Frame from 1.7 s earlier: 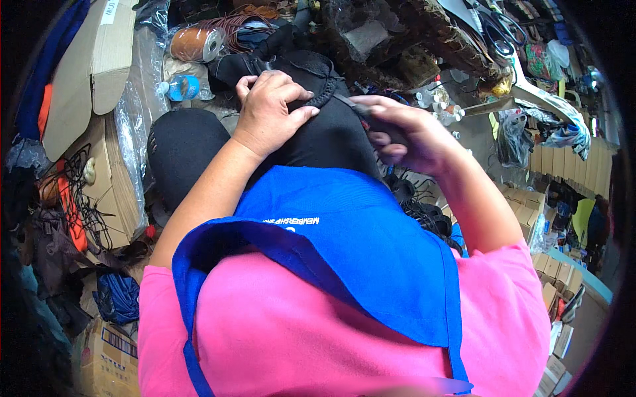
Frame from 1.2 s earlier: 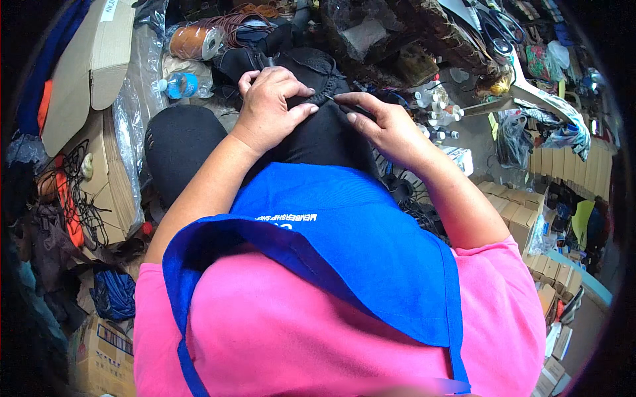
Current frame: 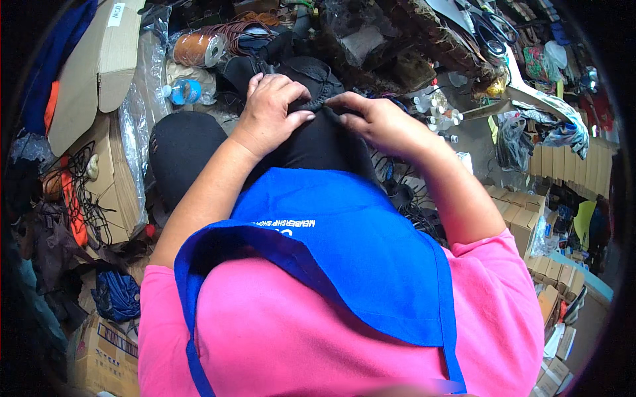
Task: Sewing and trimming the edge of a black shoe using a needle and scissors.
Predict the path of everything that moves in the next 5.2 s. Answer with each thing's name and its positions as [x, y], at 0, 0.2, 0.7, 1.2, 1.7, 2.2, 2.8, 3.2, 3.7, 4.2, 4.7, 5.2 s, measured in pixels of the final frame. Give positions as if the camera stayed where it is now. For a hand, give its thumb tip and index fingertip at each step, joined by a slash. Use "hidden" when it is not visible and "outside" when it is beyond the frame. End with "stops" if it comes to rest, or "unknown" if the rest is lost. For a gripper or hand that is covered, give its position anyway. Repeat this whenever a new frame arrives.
black shoe upper: [288, 77] [274, 77] [282, 76] [284, 73] [284, 71] [280, 72] [281, 72] [278, 71] [272, 69] [279, 70] [281, 72] [285, 72]
dark-handled stitching awl: [342, 110] [364, 100] [360, 104] [354, 106] [355, 103] [343, 112] [336, 109] [333, 103] [339, 91] [346, 90] [348, 101] [360, 99]
left hand: [306, 115]/[303, 96] [290, 115]/[290, 95] [307, 112]/[312, 95] [309, 116]/[315, 99] [308, 116]/[315, 100] [305, 115]/[310, 100] [306, 114]/[311, 100] [309, 116]/[314, 103] [307, 113]/[315, 95] [307, 97]/[320, 88] [307, 109]/[314, 91] [310, 115]/[315, 96]
right hand: [345, 121]/[333, 104] [366, 111]/[352, 91] [359, 116]/[345, 96] [354, 117]/[342, 99] [354, 112]/[340, 97] [344, 122]/[332, 101] [343, 122]/[332, 102] [349, 110]/[335, 100] [350, 98]/[337, 95] [355, 99]/[343, 96] [348, 109]/[336, 92] [358, 106]/[347, 93]

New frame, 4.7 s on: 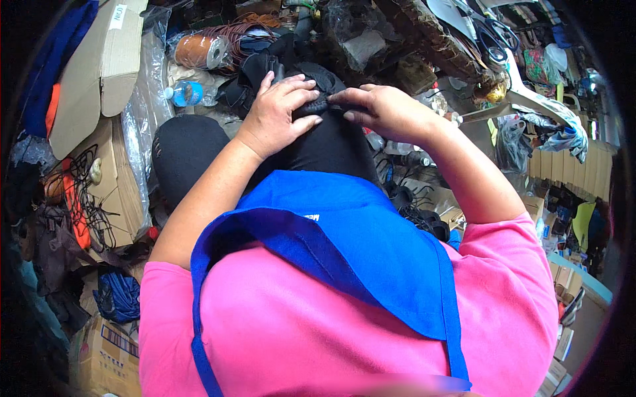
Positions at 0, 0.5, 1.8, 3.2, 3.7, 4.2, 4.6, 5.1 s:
dark-handled stitching awl: [350, 107] [361, 105] [359, 115] [339, 116] [334, 107] [349, 111] [345, 108] [343, 113]
left hand: [309, 115]/[315, 96] [312, 120]/[317, 102] [313, 125]/[315, 111] [315, 124]/[310, 114] [312, 121]/[308, 111] [315, 117]/[308, 101] stops
right hand: [350, 114]/[338, 98] [360, 112]/[348, 98] [363, 123]/[362, 110] [345, 124]/[345, 116] [341, 118]/[348, 115] [350, 117]/[353, 106] [345, 116]/[351, 106] [330, 107]/[340, 108]

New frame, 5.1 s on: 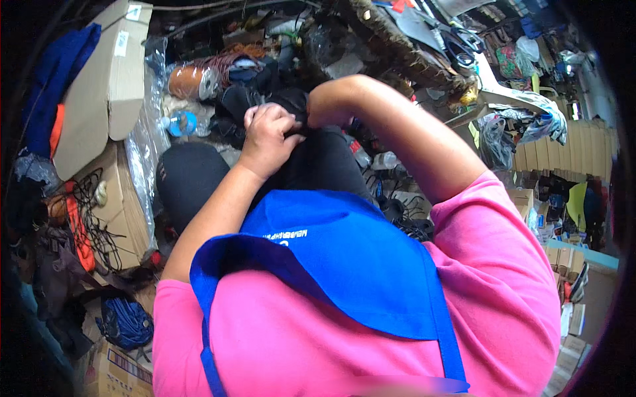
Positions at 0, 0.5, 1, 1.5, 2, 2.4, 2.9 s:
black shoe upper: [263, 102] [259, 115] [247, 125] [235, 119] [224, 114] [270, 141] [289, 146]
dark-handled stitching awl: [331, 131] [329, 136] [319, 121] [95, 193] [160, 85] [327, 118] hidden
black thread with needles: [313, 129] [313, 129] [313, 129] [313, 129] [313, 129] [302, 127] [297, 126]
left hand: [297, 138]/[295, 125] [292, 135]/[292, 123] [291, 142]/[293, 130] [285, 122]/[287, 100] [270, 128]/[266, 120] [296, 182]/[303, 166] [284, 177]/[281, 156]
right hand: [318, 126]/[327, 127] [330, 146]/[336, 133] [309, 144]/[287, 96] [106, 189]/[87, 189] [161, 96]/[152, 80] [318, 130]/[318, 118] [313, 146]/[321, 143]

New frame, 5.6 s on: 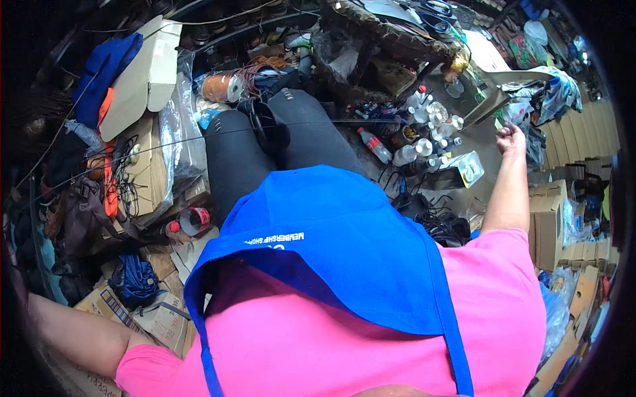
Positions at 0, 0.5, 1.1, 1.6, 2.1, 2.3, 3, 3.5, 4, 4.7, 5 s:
black shoe upper: [266, 123] [266, 123] [266, 123] [266, 123] [266, 123] [266, 123] [277, 113] [280, 112] [273, 107] [266, 112] [266, 112]
dark-handled stitching awl: hidden hidden hidden hidden hidden [287, 98] [316, 95] [318, 99] [322, 100] [329, 101] [340, 68]
black thread with needles: [288, 123] [305, 131] [253, 129] [210, 76] [235, 96] [302, 122] [302, 122] [315, 119] [317, 120] stops
right hand: [508, 121]/[507, 122] [537, 105]/[535, 97] [295, 63]/[283, 76] [346, 50]/[334, 57] [317, 65]/[308, 63] [290, 112]/[288, 94] [316, 91]/[307, 97] [306, 108]/[302, 106] [316, 103]/[310, 106] [327, 93]/[317, 97] [337, 73]/[332, 76]

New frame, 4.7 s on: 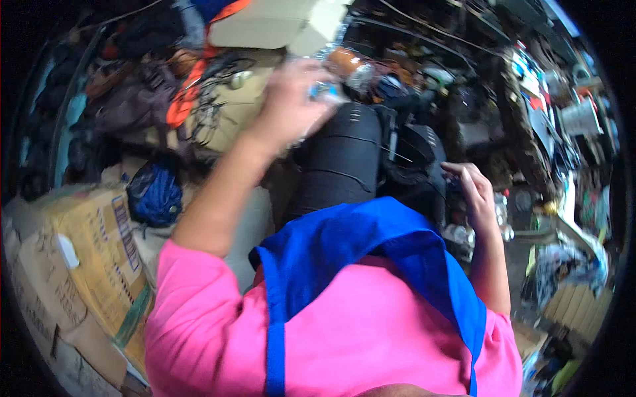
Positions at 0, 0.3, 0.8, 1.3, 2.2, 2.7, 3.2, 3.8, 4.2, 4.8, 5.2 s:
black shoe upper: [405, 154] [405, 154] [405, 154] [409, 141] [413, 142] [418, 139] [402, 136] [398, 138] [395, 135] [401, 138] [402, 138]
dark-handled stitching awl: [452, 177] [472, 149] [552, 143] hidden hidden hidden hidden hidden hidden hidden hidden
blue-handled scissors: [557, 144] [557, 144] [555, 143] [553, 143] [470, 173] [471, 151] [473, 170] [448, 191] [446, 188] [444, 193] [450, 185]
left hand: [325, 105]/[328, 83] [350, 164]/[352, 144] [389, 115]/[386, 108] [414, 186]/[423, 173] [424, 176]/[431, 166] [427, 165]/[432, 162] [425, 192]/[439, 175] [424, 191]/[434, 175] [424, 191]/[433, 174] [427, 191]/[438, 174] [424, 191]/[439, 174]
right hand: [458, 172]/[443, 164] [469, 153]/[460, 149] [546, 145]/[551, 138] [555, 155]/[559, 141] [449, 183]/[454, 184] [447, 159]/[450, 153] [454, 175]/[453, 178] [432, 215]/[458, 214] [431, 214]/[456, 212] [432, 208]/[451, 211] [439, 207]/[461, 204]

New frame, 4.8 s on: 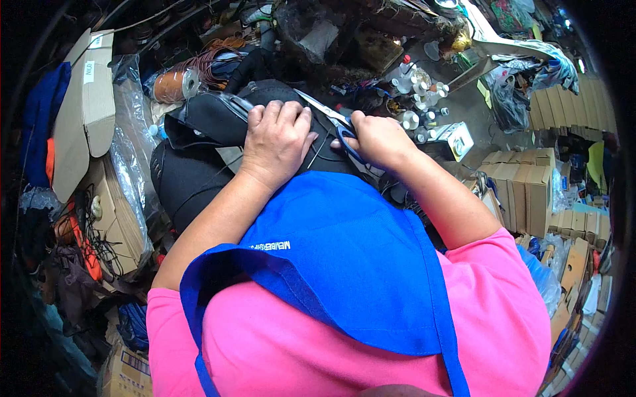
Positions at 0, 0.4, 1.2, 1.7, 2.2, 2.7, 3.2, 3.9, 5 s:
black shoe upper: [237, 119] [237, 118] [248, 106] [241, 111] [228, 183] [183, 130] [199, 123] [207, 117] [212, 116]
blue-handled scissors: [336, 118] [334, 107] [336, 82] [273, 39] outside [246, 40] [236, 86] [240, 86] [243, 80]
left hand: [312, 136]/[308, 111] [309, 138]/[308, 111] [297, 126]/[287, 109] [191, 79]/[191, 58] [222, 160]/[313, 73] [162, 60]/[168, 55] [166, 64]/[169, 65] [176, 61]/[174, 66] [184, 58]/[179, 61]
right hand: [334, 144]/[360, 127] [339, 138]/[364, 114] [315, 116]/[324, 103] [292, 92]/[279, 61] [238, 59]/outside [284, 67]/[243, 85] [253, 112]/[237, 113] [244, 112]/[249, 109] [258, 96]/[238, 101]

